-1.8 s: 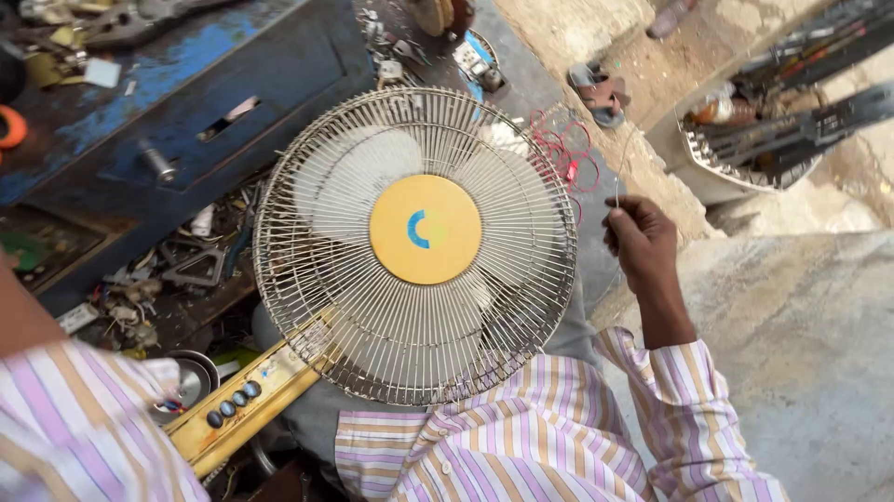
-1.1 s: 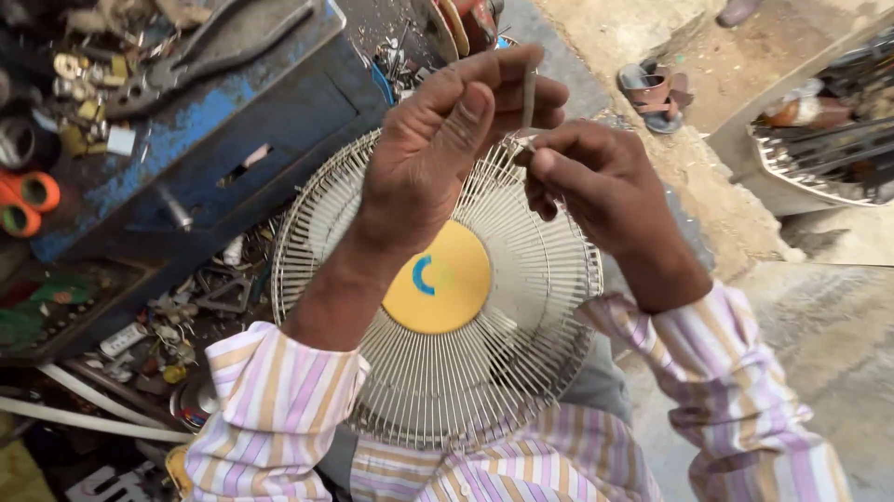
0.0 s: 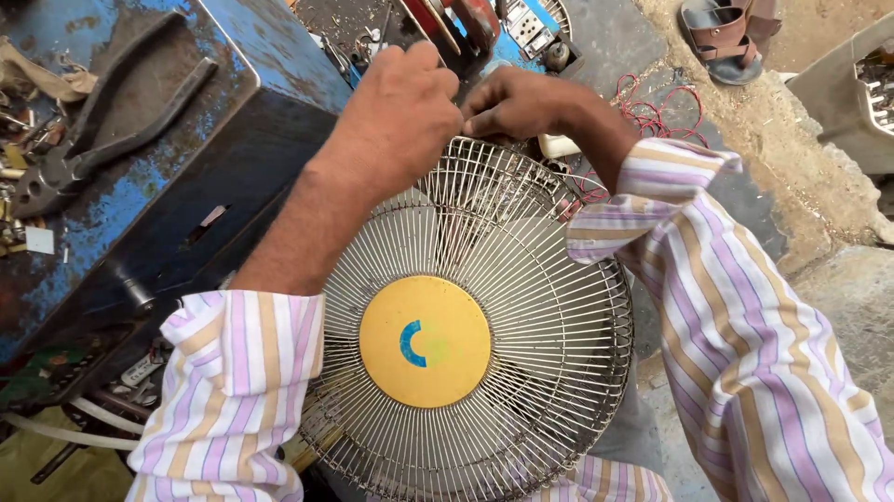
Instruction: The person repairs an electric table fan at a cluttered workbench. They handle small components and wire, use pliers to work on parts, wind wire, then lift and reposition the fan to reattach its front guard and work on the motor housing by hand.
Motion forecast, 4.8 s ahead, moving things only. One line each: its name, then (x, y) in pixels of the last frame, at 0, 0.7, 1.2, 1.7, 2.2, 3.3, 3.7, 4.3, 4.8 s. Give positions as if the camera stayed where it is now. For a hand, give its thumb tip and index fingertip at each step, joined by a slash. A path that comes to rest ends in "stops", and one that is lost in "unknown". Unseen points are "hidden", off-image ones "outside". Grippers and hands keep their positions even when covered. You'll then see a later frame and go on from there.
thin white tie wire: (352, 101) (356, 117) (449, 123) (434, 83) (433, 82) (442, 98) (440, 90) (445, 85) (458, 91)
left hand: (439, 125)/(432, 128) (453, 141)/(436, 143) (438, 99)/(438, 97) (421, 81)/(419, 72) (440, 120)/(430, 113) (445, 132)/(423, 96) (442, 114)/(420, 78) (463, 113)/(432, 113) (446, 126)/(423, 116)
right hand: (469, 132)/(468, 139) (456, 129)/(467, 135) (472, 117)/(481, 112) (446, 140)/(444, 122) (445, 110)/(449, 112) (450, 117)/(447, 118) (452, 120)/(451, 120) (460, 116)/(454, 113) (477, 134)/(481, 135)

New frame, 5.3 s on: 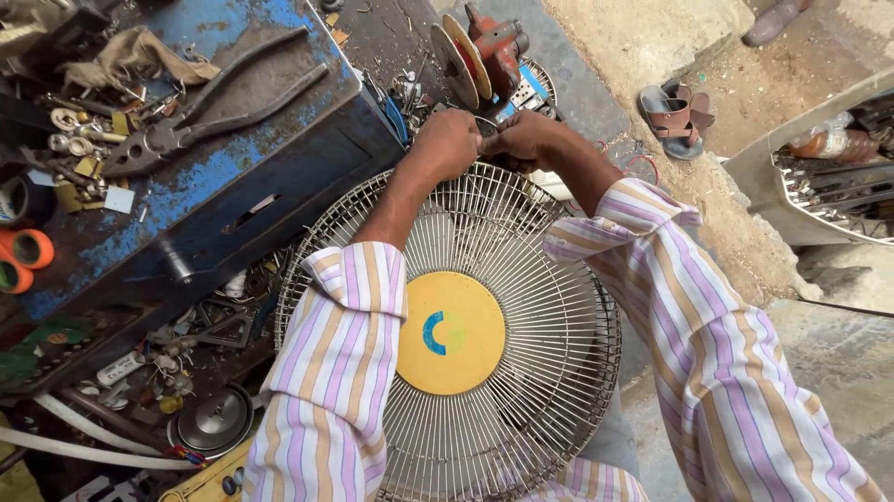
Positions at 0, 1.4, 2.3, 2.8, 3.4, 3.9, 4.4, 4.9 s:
yellow table fan with wire guard: (447, 332) (453, 332) (456, 329) (460, 333) (465, 327) (462, 329) (469, 319) (428, 333)
thin white tie wire: (486, 123) (481, 136) (479, 139) (480, 137) (488, 129) (489, 117) (485, 105) (446, 197)
left hand: (479, 139)/(472, 137) (482, 136)/(470, 137) (478, 148)/(460, 111) (487, 152)/(470, 147) (484, 144)/(464, 134) (474, 144)/(468, 136) (480, 128)/(474, 119) (54, 256)/outside
right hand: (480, 151)/(495, 158) (482, 145)/(496, 152) (485, 155)/(483, 151) (486, 150)/(487, 153) (505, 161)/(503, 159) (500, 100)/(497, 126) (492, 106)/(500, 107) (462, 170)/(463, 141)

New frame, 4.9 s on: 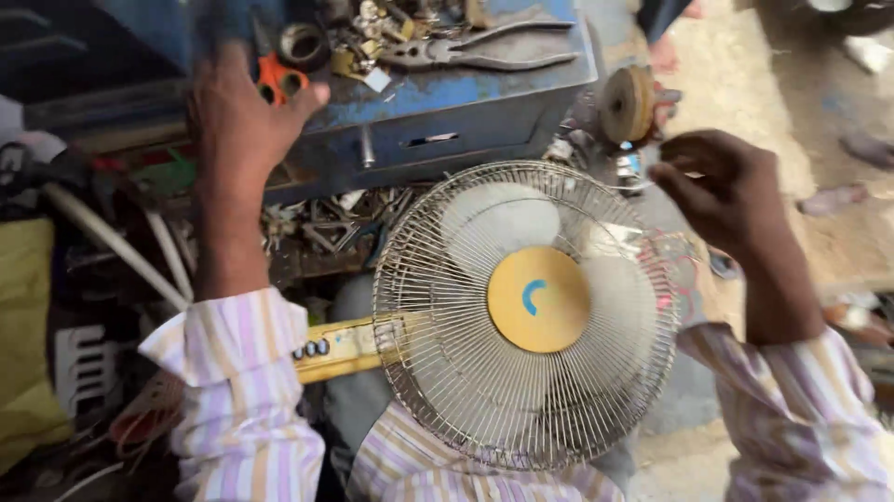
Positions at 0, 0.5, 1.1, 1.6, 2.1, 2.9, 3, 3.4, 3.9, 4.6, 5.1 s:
yellow table fan with wire guard: (535, 298) (535, 298) (540, 308) (562, 288) (562, 288) (562, 288) (562, 288) (562, 288) (562, 288) (562, 288) (539, 313)
thin white tie wire: (629, 185) (663, 193) (693, 200) (723, 124) (723, 120) (719, 119) (721, 117) (720, 116) (689, 135) (642, 166) (635, 172)
orange-handled scissors: (275, 75) (275, 85) (773, 236) (682, 227) (666, 198) (667, 194) (664, 194) (656, 188) (658, 185) (755, 252) (710, 216)
left hand: (315, 91)/(258, 73) (304, 138)/(294, 143) (652, 196)/(647, 185) (668, 143)/(681, 137) (669, 139)/(680, 130) (668, 133)/(681, 127) (669, 140)/(683, 126) (684, 148)/(683, 127) (726, 108)/(736, 98) (594, 159)/(599, 158) (616, 163)/(616, 160)
right hand: (662, 168)/(668, 148) (632, 215)/(621, 190) (784, 224)/(762, 215) (691, 241)/(671, 213) (678, 214)/(645, 194) (683, 211)/(649, 190) (679, 209)/(643, 185) (670, 206)/(638, 179) (672, 204)/(655, 188) (746, 266)/(756, 225) (720, 235)/(709, 200)

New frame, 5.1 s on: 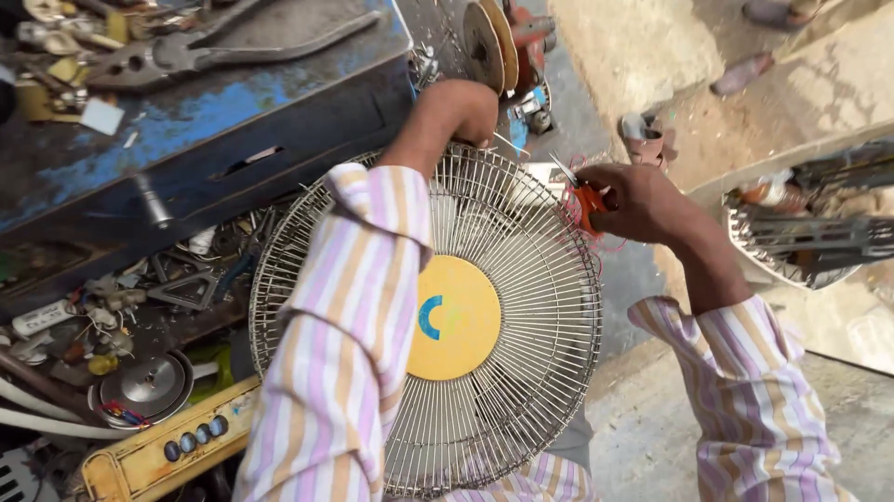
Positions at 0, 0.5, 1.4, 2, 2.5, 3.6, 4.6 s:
yellow table fan with wire guard: (441, 317) (441, 321) (442, 317) (448, 312) (466, 259) (466, 259) (456, 270)
thin white tie wire: (510, 144) (521, 136) (516, 161) (515, 124) (479, 225) (479, 225) (323, 134)
orange-handled scissors: (583, 195) (554, 175) (570, 176) (627, 164) hidden hidden hidden
left hand: (487, 138)/(488, 134) (493, 138)/(508, 134) (488, 113)/(492, 114) (482, 152)/(490, 128) (373, 478)/(364, 445) (212, 456)/(174, 462) (260, 261)/(262, 253)
right hand: (595, 215)/(580, 177) (570, 185)/(533, 159) (582, 192)/(552, 166) (619, 193)/(617, 152) (397, 475)/(383, 461) (239, 439)/(235, 430) (226, 280)/(233, 280)

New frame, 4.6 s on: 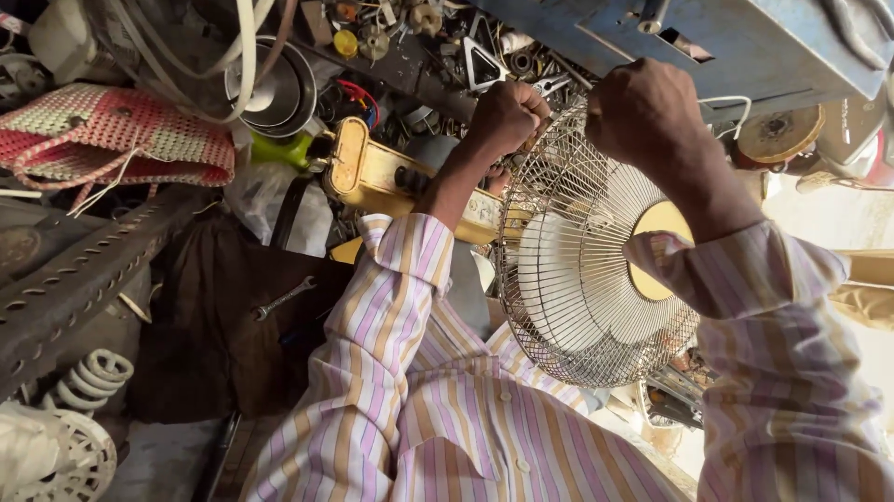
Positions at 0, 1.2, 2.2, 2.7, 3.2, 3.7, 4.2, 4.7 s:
thin white tie wire: (726, 106) (568, 116) hidden hidden hidden hidden hidden hidden
left hand: (538, 122)/(548, 119) (538, 120)/(540, 125) (551, 126)/(527, 115) (549, 125)/(530, 96) (552, 132)/(522, 97) (545, 131)/(523, 107) (545, 131)/(518, 102) (549, 132)/(515, 101)
right hand: (599, 117)/(597, 121) (567, 123)/(557, 120) (559, 145)/(548, 138) (555, 136)/(550, 130) (557, 141)/(555, 136) (552, 133)/(553, 124) (552, 127)/(545, 117) (550, 133)/(547, 126)

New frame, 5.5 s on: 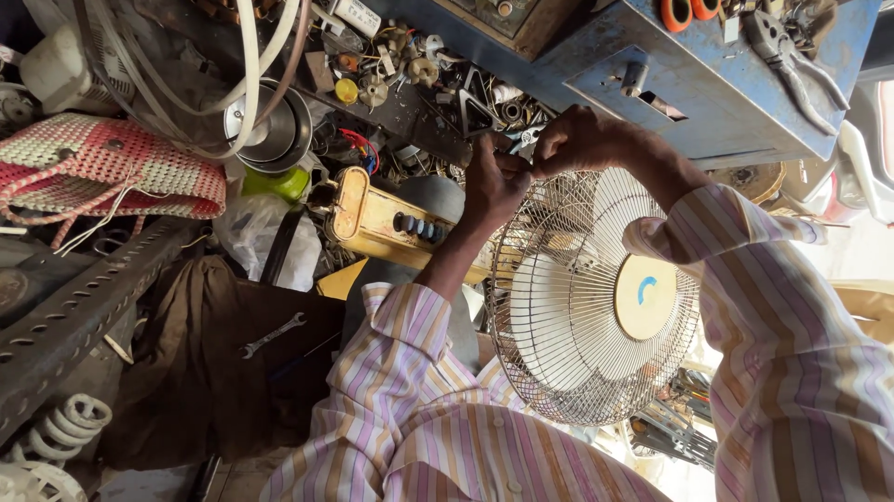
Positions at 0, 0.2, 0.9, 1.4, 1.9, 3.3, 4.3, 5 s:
yellow table fan with wire guard: (603, 290) (605, 291) (609, 292) (608, 293) (610, 288) (612, 275) stops
thin white tie wire: hidden hidden (646, 138) (643, 145) (551, 158) (555, 146) (559, 173) (563, 159)
left hand: (527, 170)/(509, 141) (529, 169)/(508, 141) (534, 161)/(514, 141) (537, 163)/(521, 134) (530, 170)/(529, 156) (530, 164)/(519, 184) (543, 147)/(530, 153) (538, 160)/(537, 164)
right hand: (536, 176)/(541, 167) (534, 176)/(537, 168) (545, 166)/(544, 156) (545, 168)/(547, 157) (555, 162)/(562, 160) (569, 89)/(559, 108) (586, 103)/(576, 121) (603, 120)/(605, 138)

